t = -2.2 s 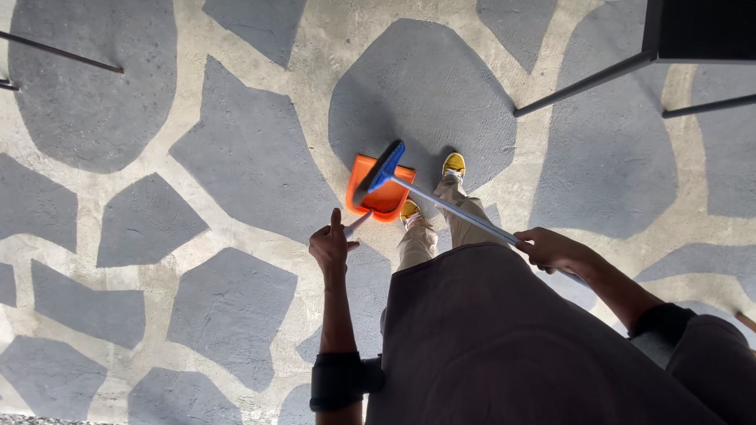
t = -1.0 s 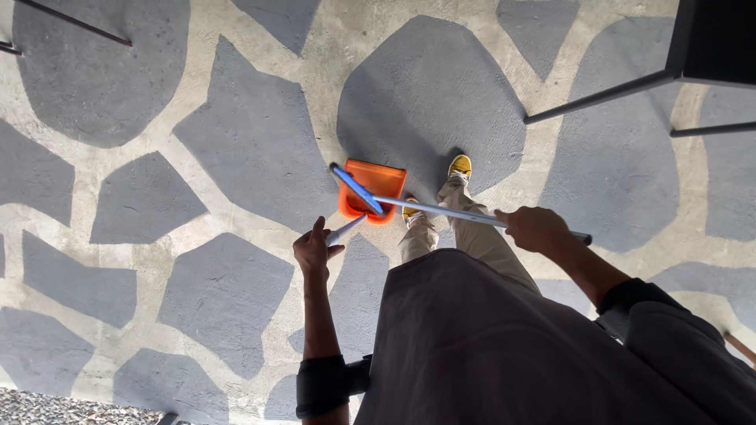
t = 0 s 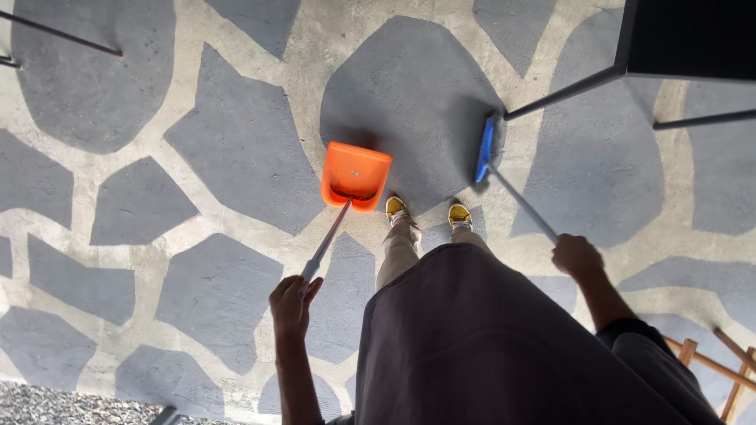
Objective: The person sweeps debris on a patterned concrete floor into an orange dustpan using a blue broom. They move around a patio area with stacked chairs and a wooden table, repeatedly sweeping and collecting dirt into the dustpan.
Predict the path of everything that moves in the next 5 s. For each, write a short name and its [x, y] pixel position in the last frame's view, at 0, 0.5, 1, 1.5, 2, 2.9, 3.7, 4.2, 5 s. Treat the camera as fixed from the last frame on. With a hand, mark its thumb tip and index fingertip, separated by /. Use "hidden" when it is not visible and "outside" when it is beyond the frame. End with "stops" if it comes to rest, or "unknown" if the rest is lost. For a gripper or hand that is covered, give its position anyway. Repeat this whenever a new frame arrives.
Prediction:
orange long-handled dustpan: [356, 177] [348, 195] [281, 192] [228, 166] [241, 163] [368, 155] [455, 170] [421, 188] [470, 202]
blue broom with black bristles: [526, 205] [491, 184] [343, 108] [273, 114] [313, 197] [483, 234] [510, 210] [508, 165] [563, 214]
left hand: [302, 282]/[308, 280] [323, 357]/[328, 358] [264, 267]/[266, 261] [192, 198]/[205, 196] [206, 221]/[217, 215] [273, 223]/[281, 223] [340, 280]/[346, 280] [343, 272]/[346, 266] [396, 274]/[390, 277]
right hand: [556, 253]/[565, 250] [535, 219]/[542, 213] [403, 128]/[404, 117] [320, 131]/[321, 126] [369, 214]/[361, 199] [505, 301]/[509, 303] [529, 266]/[536, 261] [534, 220]/[539, 218] [573, 266]/[578, 280]

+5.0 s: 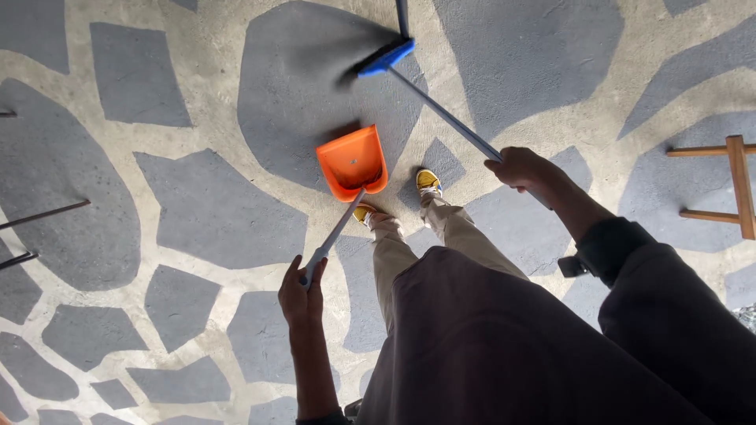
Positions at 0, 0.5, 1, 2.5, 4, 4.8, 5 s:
orange long-handled dustpan: [353, 164] [367, 178] [339, 207] [433, 239] [427, 304] [471, 424] outside
blue broom with black bristles: [449, 118] [426, 128] [446, 224] [492, 148] [505, 224] [438, 370] [414, 379]
left hand: [320, 269]/[317, 274] [357, 229]/[345, 222] [343, 213]/[349, 203] [421, 307]/[429, 300] [447, 345]/[452, 337] outside outside
right hand: [486, 162]/[505, 171] [469, 185]/[477, 193] [491, 279]/[500, 276] [550, 181]/[563, 170] [643, 191]/[622, 185] [482, 360]/[487, 348] [453, 364]/[453, 348]

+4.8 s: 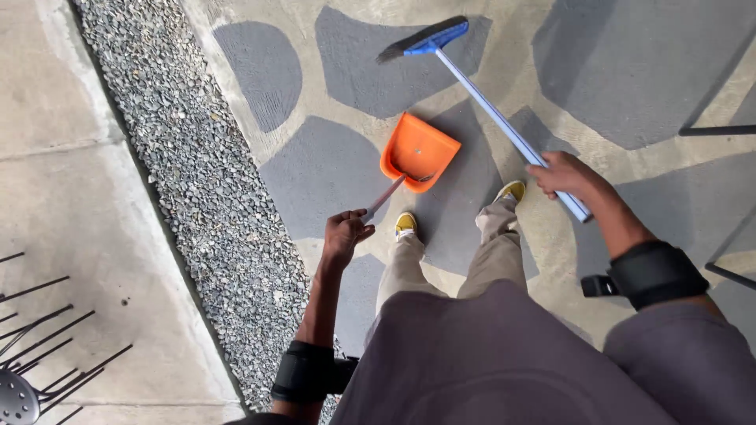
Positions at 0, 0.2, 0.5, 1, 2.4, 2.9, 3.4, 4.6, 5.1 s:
orange long-handled dustpan: [418, 153] [385, 156] [370, 154] [374, 160] [384, 198] [328, 213] [282, 252] [244, 274] [294, 299]
blue broom with black bristles: [496, 117] [438, 89] [459, 206] [482, 186] [507, 210] [318, 171] [504, 240] [445, 251] [483, 315]
left hand: [360, 223]/[367, 219] [347, 214]/[353, 211] [338, 165]/[343, 168] [351, 198]/[356, 202] [308, 297]/[308, 300] [322, 398]/[320, 404] outside outside outside
right hand: [525, 170]/[531, 176] [469, 139]/[480, 142] [498, 257]/[509, 241] [524, 243]/[524, 243] [524, 282]/[528, 274] [371, 186]/[377, 183] [545, 279]/[558, 276] [489, 301]/[493, 284] [510, 380]/[514, 369]

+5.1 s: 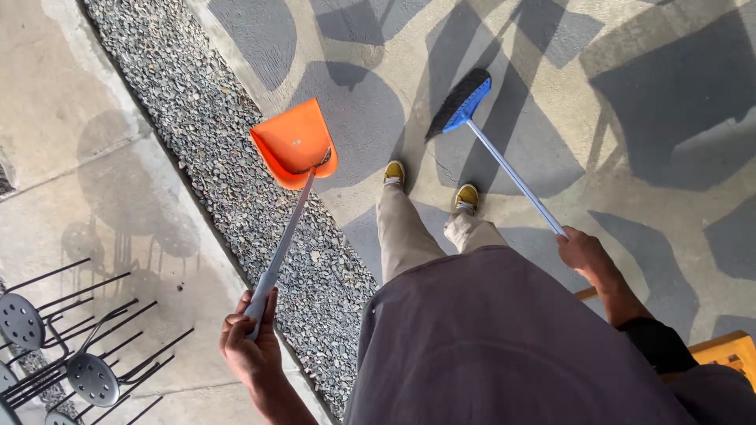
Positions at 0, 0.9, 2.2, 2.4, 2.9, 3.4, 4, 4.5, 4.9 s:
orange long-handled dustpan: [295, 144] [153, 35] [209, 49] [227, 62] [243, 72] [264, 92] [337, 71] [342, 101] [300, 122]
blue broom with black bristles: [516, 179] [328, 133] [445, 162] [464, 171] [368, 123] [444, 209] [464, 259] [490, 188] [499, 136]
left hand: [249, 321]/[246, 324] [119, 168]/[119, 166] [154, 165]/[157, 165] [159, 162]/[164, 163] [157, 180]/[161, 180] [163, 153]/[167, 153] [192, 129]/[194, 132] [194, 172]/[196, 172] [189, 179]/[188, 180]
right hand: [561, 237]/[566, 230] [379, 165]/[385, 155] [480, 200]/[496, 207] [494, 216]/[509, 233] [409, 152]/[427, 155] [454, 261]/[459, 274] [492, 308]/[506, 316] [539, 185]/[539, 189] [551, 152]/[550, 151]

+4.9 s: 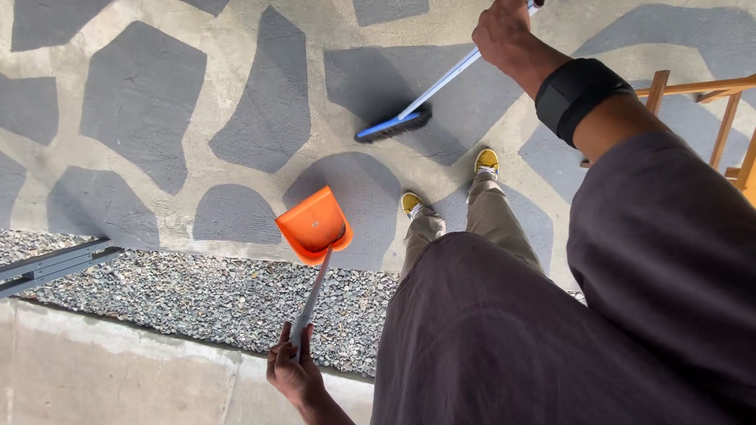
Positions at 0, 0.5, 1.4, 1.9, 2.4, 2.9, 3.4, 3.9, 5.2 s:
orange long-handled dustpan: [315, 226] [330, 199] [459, 103] [469, 109] [465, 150] [457, 185] [462, 190] [463, 205] [483, 228]
blue broom with black bristles: [448, 78] [490, 95] [502, 87] [559, 49] [519, 130] [523, 116] [520, 163] [533, 170] [533, 170]
left hand: [290, 345]/[291, 346] [304, 270]/[309, 259] [440, 143]/[445, 150] [447, 185]/[446, 181] [427, 195]/[429, 193] [431, 214]/[441, 218] [436, 235]/[442, 232] [441, 240]/[447, 239] [448, 252]/[452, 251]
right hand: [495, 41]/[493, 42] [560, 91]/[572, 87] [571, 77]/[575, 76] [646, 16]/[648, 7] [588, 109]/[589, 111] [610, 103]/[622, 101] [593, 173]/[602, 171] [625, 179]/[637, 179] [598, 205]/[607, 203]

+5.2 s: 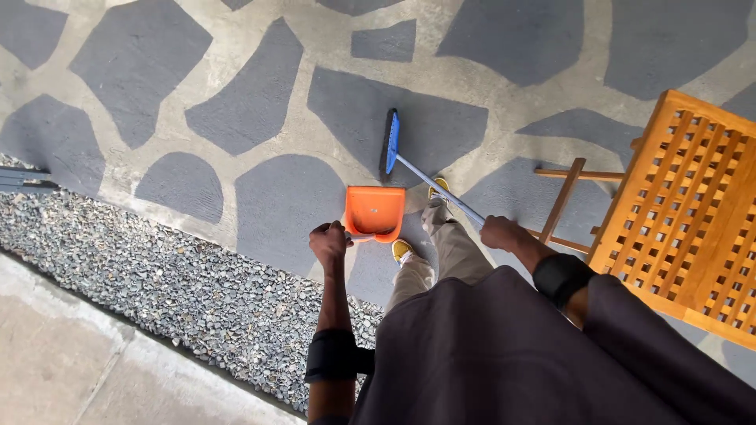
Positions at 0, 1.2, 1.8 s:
orange long-handled dustpan: [374, 213] [388, 175] [414, 101]
blue broom with black bristles: [442, 190] [467, 192] [507, 141]
left hand: [337, 224]/[343, 227] [343, 232]/[347, 231] [339, 168]/[341, 169]
right hand: [487, 232]/[496, 234] [517, 232]/[527, 227] [573, 177]/[574, 193]

